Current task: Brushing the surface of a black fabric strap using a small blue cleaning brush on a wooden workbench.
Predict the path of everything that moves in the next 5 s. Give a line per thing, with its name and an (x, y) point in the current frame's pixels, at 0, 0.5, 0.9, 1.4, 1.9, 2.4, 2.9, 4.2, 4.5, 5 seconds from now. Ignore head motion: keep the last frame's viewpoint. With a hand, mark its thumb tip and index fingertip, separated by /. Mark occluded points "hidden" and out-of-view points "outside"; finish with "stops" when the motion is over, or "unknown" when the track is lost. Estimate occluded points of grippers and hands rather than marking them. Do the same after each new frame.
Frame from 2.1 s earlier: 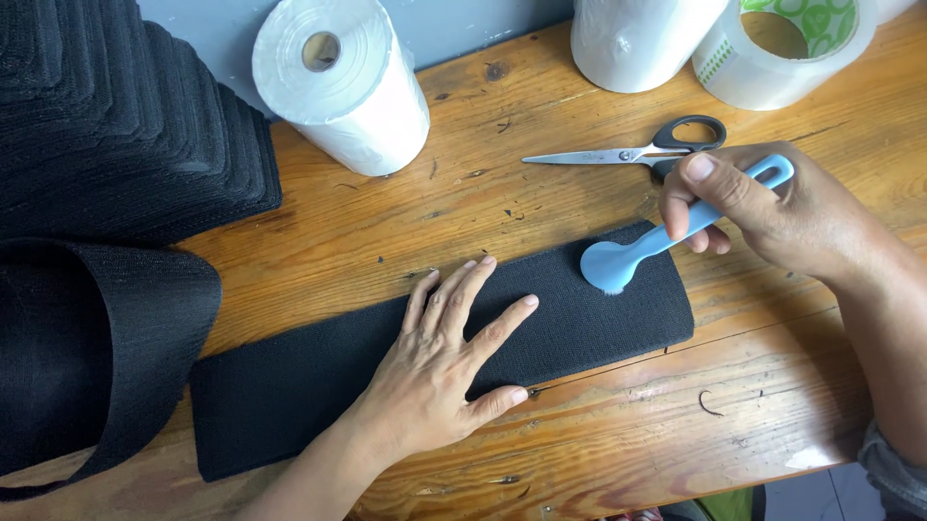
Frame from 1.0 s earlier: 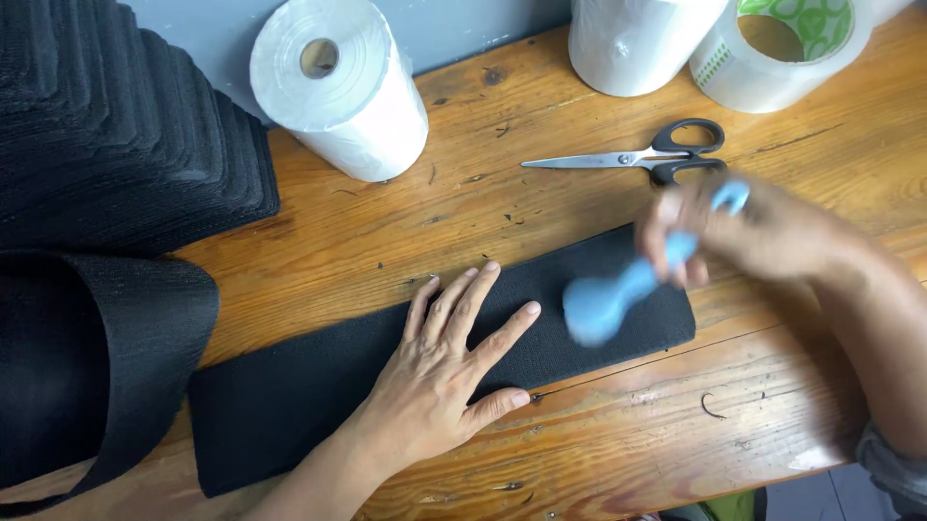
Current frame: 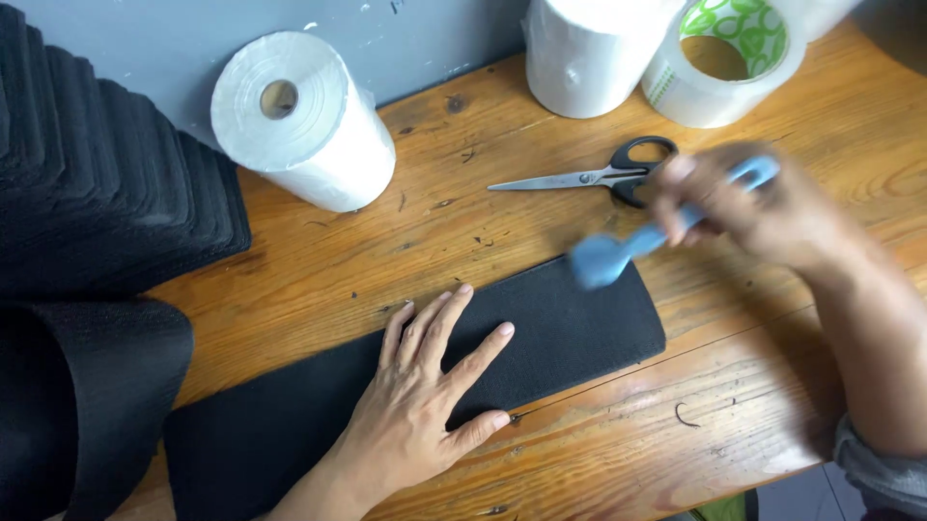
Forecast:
small blue cleaning brush: (659, 232) (680, 199) (683, 213) (741, 180) (647, 253) (641, 228) (650, 225) (743, 171) (626, 269) (671, 295)
right hand: (665, 164)/(673, 240) (714, 122)/(686, 204) (710, 132)/(698, 219) (668, 169)/(671, 206) (603, 269)/(609, 256) (605, 255)/(602, 249) (617, 248)/(605, 247) (820, 78)/(713, 179) (633, 211)/(619, 283) (640, 249)/(666, 314)

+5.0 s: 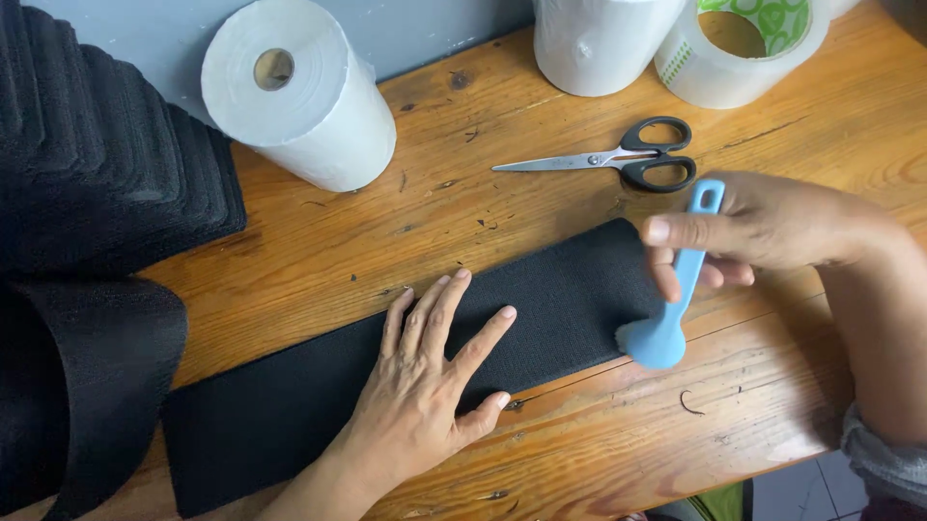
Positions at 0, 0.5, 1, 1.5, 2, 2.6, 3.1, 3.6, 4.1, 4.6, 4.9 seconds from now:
small blue cleaning brush: (679, 282) (663, 185) (627, 284) (660, 223) (680, 178) (672, 233) (678, 201) (676, 204) (667, 207) (670, 201) (666, 230)
right hand: (649, 235)/(673, 302) (690, 96)/(655, 179) (615, 232)/(623, 301) (674, 133)/(657, 212) (705, 75)/(673, 162) (656, 140)/(654, 233) (687, 100)/(664, 188) (680, 99)/(658, 193) (669, 110)/(648, 199) (691, 94)/(653, 189) (656, 139)/(644, 233)

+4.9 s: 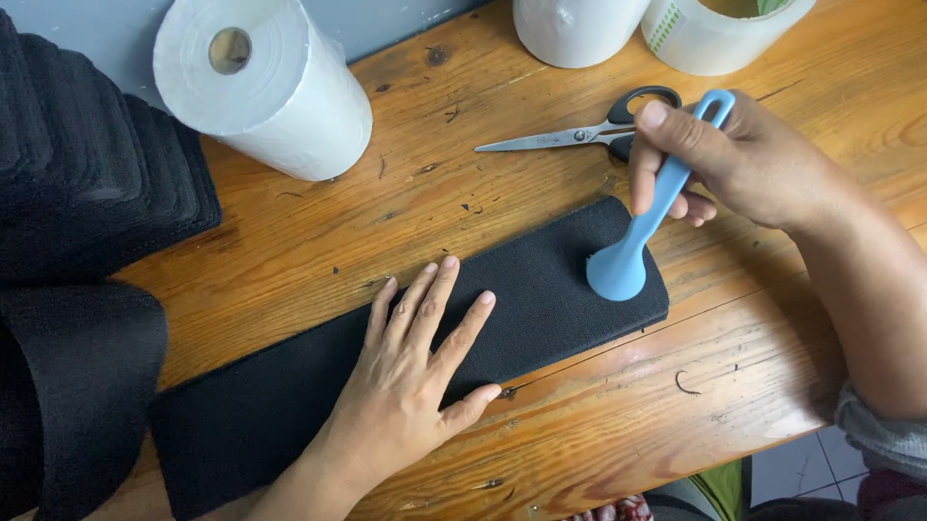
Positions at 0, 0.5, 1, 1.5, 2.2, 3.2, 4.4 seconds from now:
small blue cleaning brush: (656, 205) (676, 248) (663, 220) (629, 173) (626, 252) (652, 231) (668, 183)
right hand: (643, 108)/(633, 210) (630, 180)/(663, 260) (637, 140)/(648, 223) (651, 92)/(619, 165) (595, 183)/(612, 261) (657, 165)/(642, 233) (667, 89)/(657, 170)

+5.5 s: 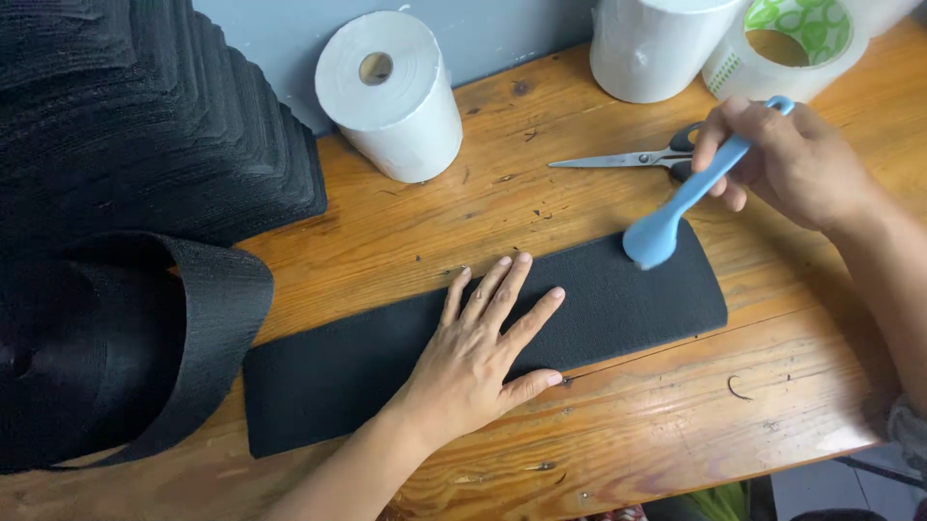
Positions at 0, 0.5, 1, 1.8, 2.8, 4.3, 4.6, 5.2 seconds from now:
small blue cleaning brush: (695, 188) (699, 174) (740, 210) (725, 201) (749, 203) (666, 242) (664, 193) (663, 230)
left hand: (562, 376)/(563, 290) (566, 374)/(562, 286) (561, 365)/(558, 281) (561, 366)/(545, 281) stops
right hand: (728, 101)/(698, 167) (746, 93)/(703, 154) (736, 136)/(733, 198) (734, 127)/(723, 186) (748, 124)/(746, 187) (669, 172)/(660, 232) (697, 128)/(664, 186) (678, 161)/(660, 227)

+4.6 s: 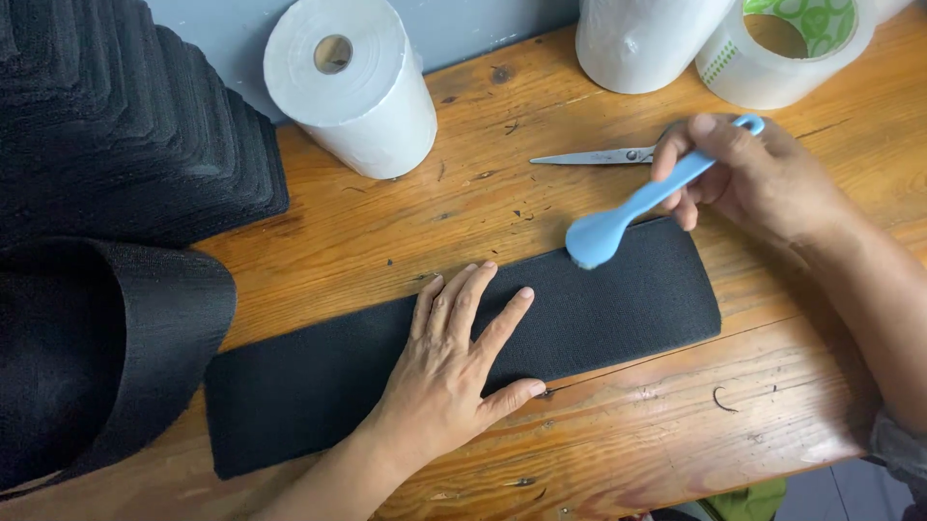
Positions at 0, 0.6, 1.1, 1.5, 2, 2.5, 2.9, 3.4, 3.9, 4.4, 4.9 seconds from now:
small blue cleaning brush: (652, 195) (650, 235) (803, 172) (683, 217) (697, 216) (705, 193) (701, 188) (710, 182) (729, 170) (746, 155) (713, 186)
black fabric strap: (463, 344) (462, 345) (463, 347) (462, 348) (462, 348) (465, 345) (469, 343) (485, 338) (509, 321) (526, 312) (493, 346)
left hand: (543, 383)/(529, 290) (545, 384)/(528, 292) (544, 382)/(528, 292) (545, 386)/(531, 291) (547, 385)/(529, 292) (543, 386)/(528, 291) (537, 381)/(524, 286) (540, 383)/(527, 286) (526, 371)/(505, 273) (511, 348)/(488, 262) (536, 385)/(529, 289)
right hand: (689, 127)/(651, 188) (667, 162)/(646, 231) (804, 88)/(807, 166) (652, 240)/(638, 211) (674, 226)/(659, 218) (673, 211)/(659, 213) (667, 211)/(658, 213) (683, 200)/(676, 205) (703, 188)/(701, 180) (724, 170)/(722, 167) (686, 206)/(677, 210)

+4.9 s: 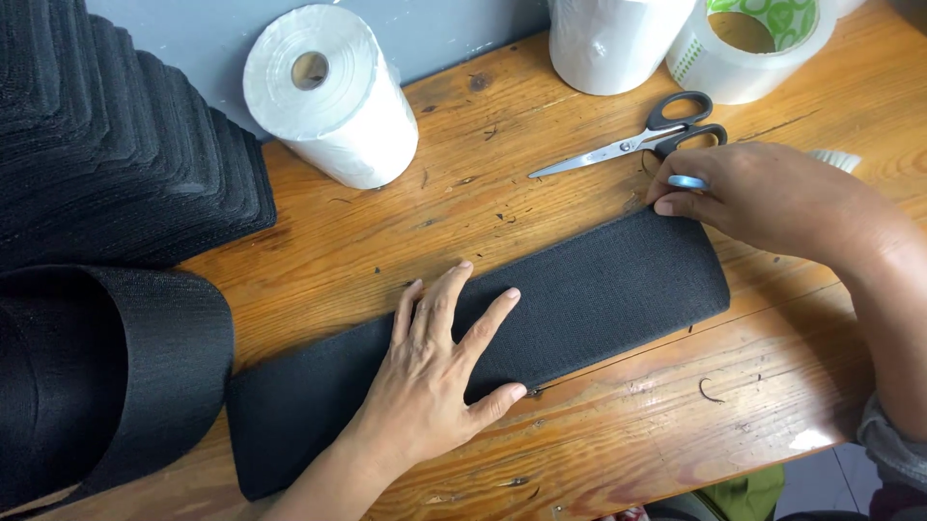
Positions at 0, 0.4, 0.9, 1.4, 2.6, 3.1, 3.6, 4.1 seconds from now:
small blue cleaning brush: (690, 182) (688, 188) (681, 191) (685, 193) (662, 209) (686, 197) (688, 169) (647, 184)
right hand: (665, 203)/(657, 207) (661, 212)/(658, 211) (656, 217)/(670, 217) (662, 215)/(662, 213) (659, 125)/(643, 193) (747, 83)/(684, 189) (750, 61)/(697, 142) (701, 84)/(654, 160)

